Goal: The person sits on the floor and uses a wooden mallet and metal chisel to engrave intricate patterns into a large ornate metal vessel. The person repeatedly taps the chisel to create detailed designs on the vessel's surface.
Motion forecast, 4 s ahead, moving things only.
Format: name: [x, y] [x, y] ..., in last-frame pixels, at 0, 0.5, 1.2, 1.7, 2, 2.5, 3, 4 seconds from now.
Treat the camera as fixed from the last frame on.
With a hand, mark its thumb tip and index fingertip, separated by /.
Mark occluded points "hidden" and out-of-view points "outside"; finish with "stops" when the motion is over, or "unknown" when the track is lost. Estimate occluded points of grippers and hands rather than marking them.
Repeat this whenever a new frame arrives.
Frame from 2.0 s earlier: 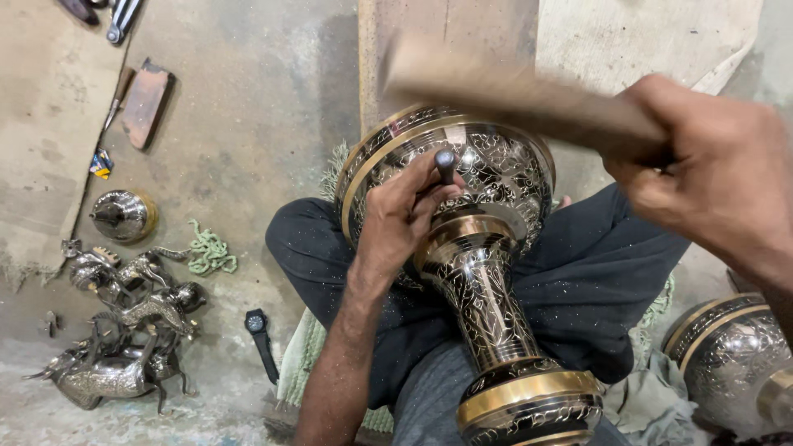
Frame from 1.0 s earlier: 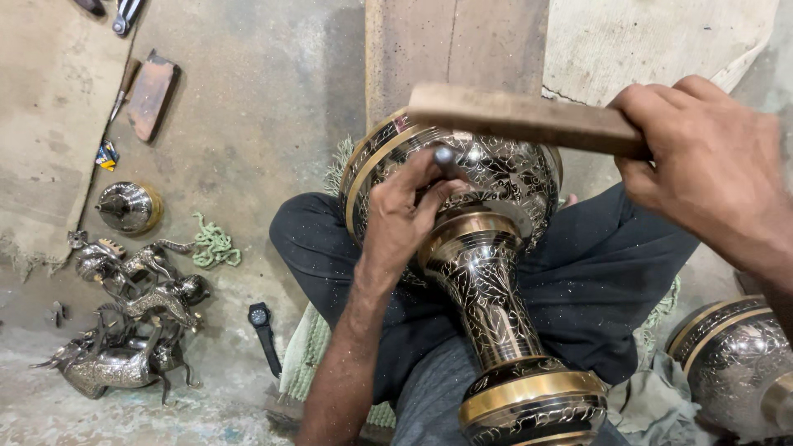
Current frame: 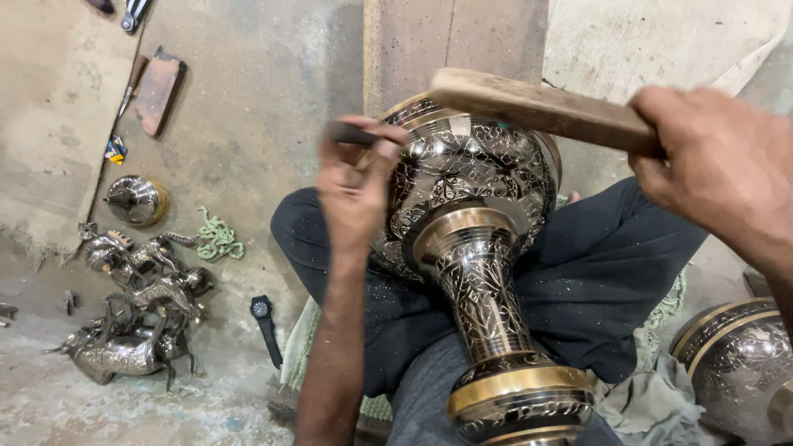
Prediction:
wooden stick mallet: [558, 111] [580, 184] [627, 158] [581, 184] [631, 166] [636, 168] [585, 179] [601, 157]
metal chisel: [365, 136] [508, 166] [509, 171] [500, 176] [515, 176] [512, 173] [517, 174] [510, 167]
left hand: [394, 146]/[386, 129] [501, 186]/[519, 148] [501, 186]/[518, 159] [499, 188]/[516, 162] [504, 192]/[525, 161] [502, 192]/[520, 164] [503, 185]/[521, 161] [497, 187]/[513, 157]
right hand: [637, 153]/[643, 134] [598, 243]/[612, 224] [642, 219]/[651, 191] [623, 220]/[635, 204] [631, 220]/[644, 207] [626, 220]/[637, 210] [635, 217]/[633, 204] [635, 198]/[645, 185]

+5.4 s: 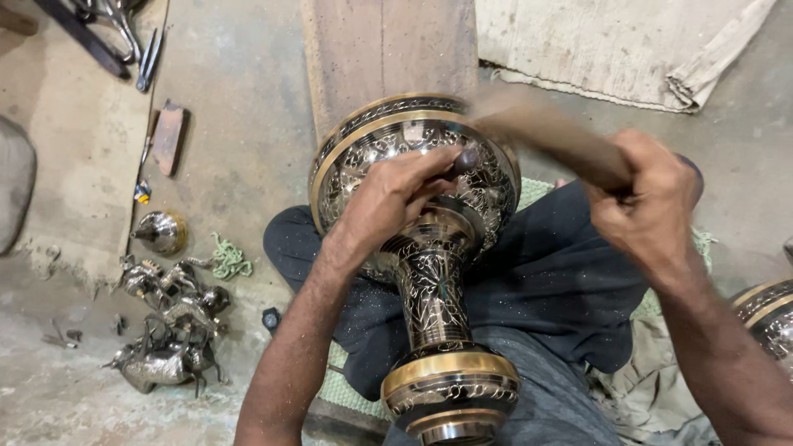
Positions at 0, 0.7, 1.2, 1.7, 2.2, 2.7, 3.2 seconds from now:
wooden stick mallet: [558, 142] [540, 149] [601, 118] [541, 145] [619, 117] [532, 149] [560, 141]
right hand: [585, 171]/[590, 151] [607, 193]/[601, 166] [587, 186]/[586, 164] [597, 174]/[597, 156] [597, 184]/[591, 158] [591, 171]/[592, 153] [580, 179]/[590, 153]

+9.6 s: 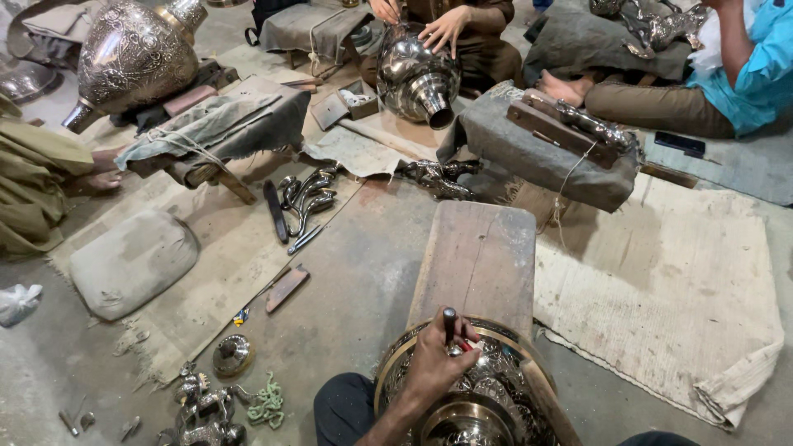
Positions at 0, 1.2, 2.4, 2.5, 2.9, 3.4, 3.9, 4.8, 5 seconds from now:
wooden stick mallet: [549, 403] [573, 416] [569, 365] [581, 359] [596, 366] [573, 371] [579, 373] [565, 368] [577, 361]
metal chisel: [449, 327] [501, 345] stops
left hand: [476, 346]/[463, 333] [494, 359]/[505, 335] [495, 365]/[507, 345] [495, 363]/[507, 343] [497, 364]/[510, 342] [488, 361]/[508, 342] [495, 365]/[507, 341] [488, 362]/[505, 343] [488, 361]/[505, 344]
right hand: [549, 441]/[559, 427] outside [613, 409]/[616, 391] [606, 403]/[609, 391] [612, 402]/[613, 391] [615, 409]/[612, 396] [618, 405]/[620, 390] [613, 402]/[614, 382] [613, 407]/[614, 386]

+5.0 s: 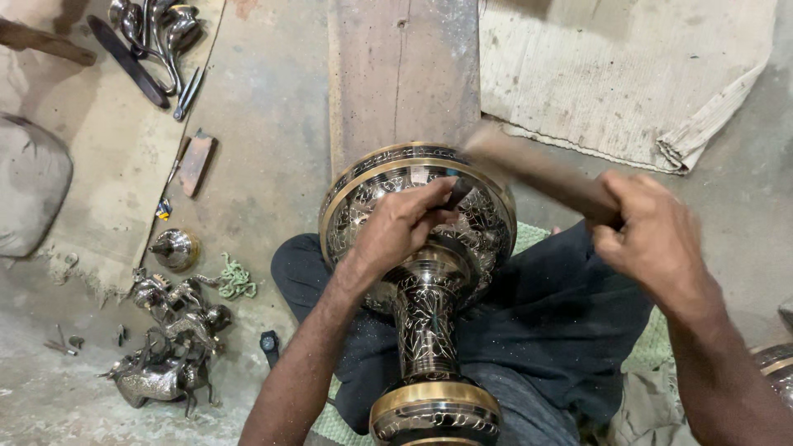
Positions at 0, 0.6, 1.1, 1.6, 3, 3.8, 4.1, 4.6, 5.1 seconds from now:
wooden stick mallet: [548, 178] [543, 175] [597, 161] [667, 112] [536, 269] [587, 262] [630, 264] [599, 263] [583, 265]
metal chisel: [455, 195] [454, 193] [456, 194] [453, 189] [517, 236] [519, 233] [515, 233] stops
left hand: [442, 212]/[457, 186] [445, 212]/[457, 184] [446, 212]/[458, 183] [444, 206]/[454, 179] [488, 237]/[523, 224] [491, 237]/[525, 224] [488, 233]/[522, 222] [486, 231]/[520, 223] [484, 230]/[512, 226]
right hand: [590, 221]/[592, 197] [587, 212]/[593, 189] [601, 216]/[596, 193] [576, 205]/[586, 197] [537, 329]/[548, 306] [571, 310]/[593, 286] [566, 311]/[584, 290] [572, 309]/[592, 287] [569, 318]/[583, 296]

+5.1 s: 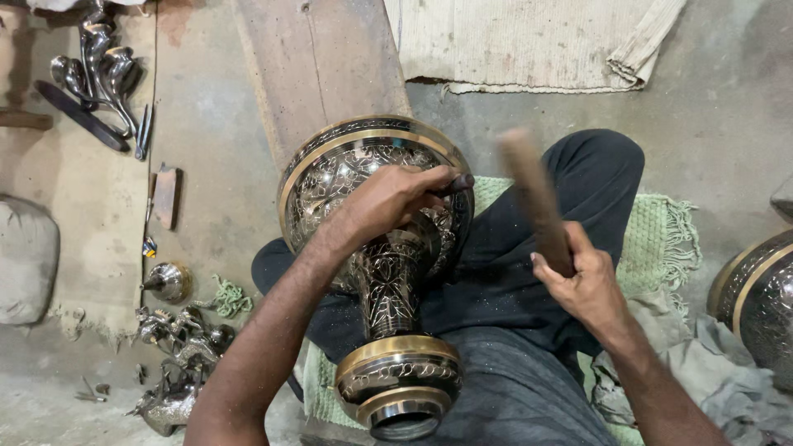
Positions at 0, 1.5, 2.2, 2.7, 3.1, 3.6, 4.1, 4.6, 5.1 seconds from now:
wooden stick mallet: [537, 204] [517, 205] [565, 188] [538, 211] [501, 217] [516, 202] [531, 268] [544, 251] [511, 251]
metal chisel: [454, 186] [455, 188] [456, 190] [456, 190] [462, 187] [461, 188] [454, 185] [461, 194] [464, 199]
left hand: [427, 193]/[451, 182] [431, 196]/[459, 178] [427, 195]/[459, 179] [423, 199]/[458, 182] [443, 203]/[460, 183] [445, 208]/[460, 178] [437, 200]/[459, 175] [446, 208]/[463, 186] [446, 208]/[469, 183]
right hand: [534, 261]/[544, 235] [539, 249]/[546, 237] [544, 240]/[556, 230] [546, 250]/[557, 230] [525, 267]/[528, 235] [521, 259]/[531, 242] [540, 319]/[554, 288] [542, 308]/[547, 284] [514, 291]/[518, 275]

